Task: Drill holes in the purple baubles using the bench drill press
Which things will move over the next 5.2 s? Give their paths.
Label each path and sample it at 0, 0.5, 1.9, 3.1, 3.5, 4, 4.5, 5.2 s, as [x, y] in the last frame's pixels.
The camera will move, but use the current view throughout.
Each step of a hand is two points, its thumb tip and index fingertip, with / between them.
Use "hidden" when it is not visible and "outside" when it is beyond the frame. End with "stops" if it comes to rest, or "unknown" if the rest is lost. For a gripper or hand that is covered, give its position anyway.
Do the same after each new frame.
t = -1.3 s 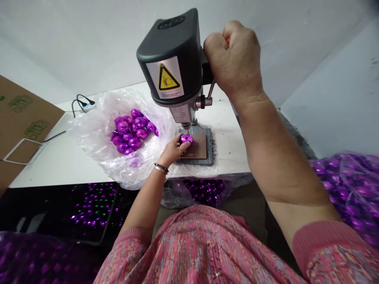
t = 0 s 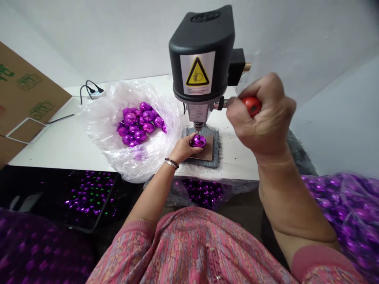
drill press lever with red grip: [249, 106] [235, 131] [246, 101] [255, 53] [256, 53] [257, 52] [255, 76] [237, 130]
purple bauble: [199, 142] [195, 142] [177, 193] hidden hidden hidden hidden hidden
purple bauble: [165, 129] [165, 129] [165, 127] [189, 141] [193, 141] [198, 140] stops
left hand: [202, 149]/[199, 134] [201, 149]/[199, 133] [171, 129]/[169, 126] [191, 144]/[189, 136] [197, 143]/[194, 135] [202, 145]/[198, 133] stops
right hand: [235, 95]/[243, 103] [228, 129]/[226, 126] [236, 93]/[238, 100] [245, 32]/[260, 51] [250, 26]/[262, 48] [249, 27]/[262, 47] [236, 62]/[250, 75] [228, 128]/[229, 127]

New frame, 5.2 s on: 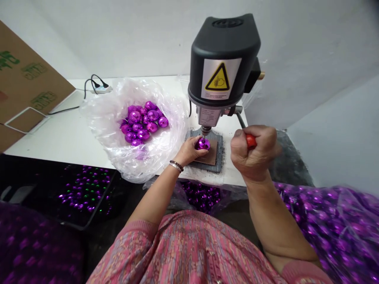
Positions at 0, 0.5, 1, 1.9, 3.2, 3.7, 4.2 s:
drill press lever with red grip: [248, 137] [246, 139] [265, 105] [263, 112] [274, 64] [278, 81] [250, 136]
purple bauble: hidden hidden hidden [147, 131] [207, 144] [205, 144] [204, 145]
left hand: [207, 152]/[204, 138] [206, 151]/[203, 138] [203, 156]/[204, 140] [156, 137]/[155, 124] [203, 151]/[200, 138] [205, 153]/[203, 136] [206, 153]/[205, 138]
right hand: [239, 134]/[240, 133] [238, 137]/[239, 138] [258, 94]/[259, 103] [253, 102]/[258, 109] [272, 38]/[279, 59] [263, 60]/[279, 79] [240, 133]/[241, 130]

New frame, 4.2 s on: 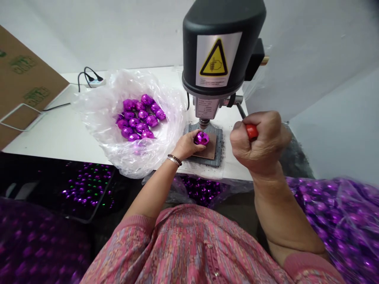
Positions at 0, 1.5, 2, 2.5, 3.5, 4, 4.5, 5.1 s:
drill press lever with red grip: [250, 129] [264, 96] [266, 95] [280, 47] [281, 45] [260, 116] [247, 130] [243, 134]
purple bauble: [202, 139] [197, 188] hidden hidden hidden hidden hidden hidden
purple bauble: hidden hidden [152, 129] [189, 141] [202, 138] stops
left hand: [205, 147]/[203, 132] [155, 135]/[160, 128] [157, 134]/[149, 121] [189, 144]/[188, 131] [202, 146]/[200, 131] stops
right hand: [239, 125]/[240, 122] [258, 81]/[262, 92] [256, 81]/[261, 91] [271, 23]/[281, 41] [278, 15]/[288, 35] [247, 107]/[253, 112] [238, 127]/[240, 127] [234, 134]/[235, 135]

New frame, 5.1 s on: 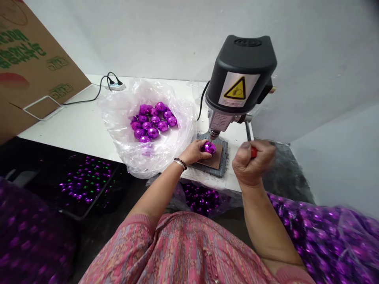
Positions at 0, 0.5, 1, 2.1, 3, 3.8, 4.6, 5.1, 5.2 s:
drill press lever with red grip: [252, 148] [278, 117] [275, 119] [286, 87] [288, 79] [260, 141] [254, 146] [276, 114] [276, 118]
purple bauble: [209, 148] [207, 163] hidden hidden hidden hidden hidden hidden hidden
purple bauble: [144, 140] [144, 140] [145, 143] [198, 145] [209, 147] [209, 149] [209, 149] [208, 158] [207, 177]
left hand: [210, 156]/[209, 141] [202, 172]/[212, 154] [144, 147]/[144, 149] [198, 142]/[198, 145] [211, 153]/[207, 139] [212, 155]/[209, 139] [212, 155]/[210, 140] [208, 168]/[212, 153] [202, 184]/[211, 162]
right hand: [244, 146]/[245, 147] [276, 100]/[272, 110] [271, 106]/[269, 114] [280, 75]/[289, 88] [284, 57]/[295, 75] [252, 135]/[252, 135] [244, 145]/[246, 144] [273, 102]/[274, 111] [270, 106]/[272, 113]

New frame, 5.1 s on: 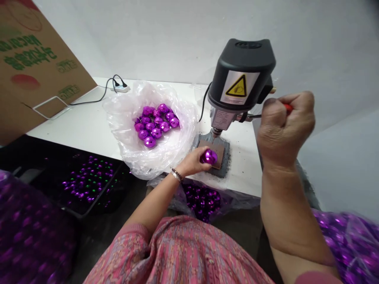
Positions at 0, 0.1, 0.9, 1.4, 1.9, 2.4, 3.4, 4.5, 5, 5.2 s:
drill press lever with red grip: [277, 111] [277, 116] [277, 116] [279, 115] [279, 114] [287, 82] [281, 114] [256, 144] [279, 110] [282, 113]
purple bauble: [210, 157] [209, 176] hidden hidden hidden hidden hidden hidden hidden hidden
purple bauble: [150, 142] [150, 142] [165, 138] [200, 147] [205, 146] [205, 147] [211, 148] [212, 149] [209, 150] [208, 176]
left hand: [210, 167]/[214, 153] [204, 183]/[213, 161] [162, 136]/[167, 132] [204, 151]/[202, 141] [209, 148]/[207, 144] [209, 148]/[208, 142] [214, 156]/[211, 139] [214, 156]/[212, 140] [211, 160]/[212, 144] [204, 179]/[211, 155]
right hand: [274, 100]/[275, 109] [271, 104]/[273, 110] [271, 108]/[273, 115] [270, 104]/[276, 113] [271, 103]/[273, 113] [286, 61]/[294, 76] [270, 102]/[279, 112] [248, 142]/[250, 141] [274, 101]/[275, 111] [275, 101]/[276, 113]

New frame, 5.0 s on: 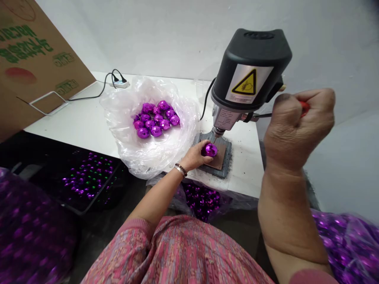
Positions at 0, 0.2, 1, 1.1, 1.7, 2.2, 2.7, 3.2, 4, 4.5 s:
drill press lever with red grip: [291, 110] [294, 114] [289, 119] [288, 120] [286, 122] [284, 124] [296, 90] [299, 78] [273, 135] [264, 144]
purple bauble: [210, 150] [209, 177] hidden hidden hidden hidden hidden hidden hidden hidden
purple bauble: hidden hidden hidden [167, 136] [168, 134] [177, 144] [203, 147] [209, 146] [213, 148] [213, 149]
left hand: [212, 160]/[214, 143] [205, 180]/[213, 155] [165, 133]/[166, 129] [169, 139]/[168, 130] [161, 132]/[171, 131] [170, 139]/[180, 140] [208, 149]/[202, 144] [213, 152]/[208, 142] [215, 156]/[213, 142] [215, 157]/[213, 141]
right hand: [287, 101]/[286, 111] [287, 100]/[287, 114] [278, 110]/[284, 118] [278, 112]/[284, 119] [272, 114]/[276, 117] [272, 114]/[275, 116] [287, 74]/[300, 87] [293, 59]/[303, 75] [264, 129]/[267, 132] [252, 141]/[257, 139]

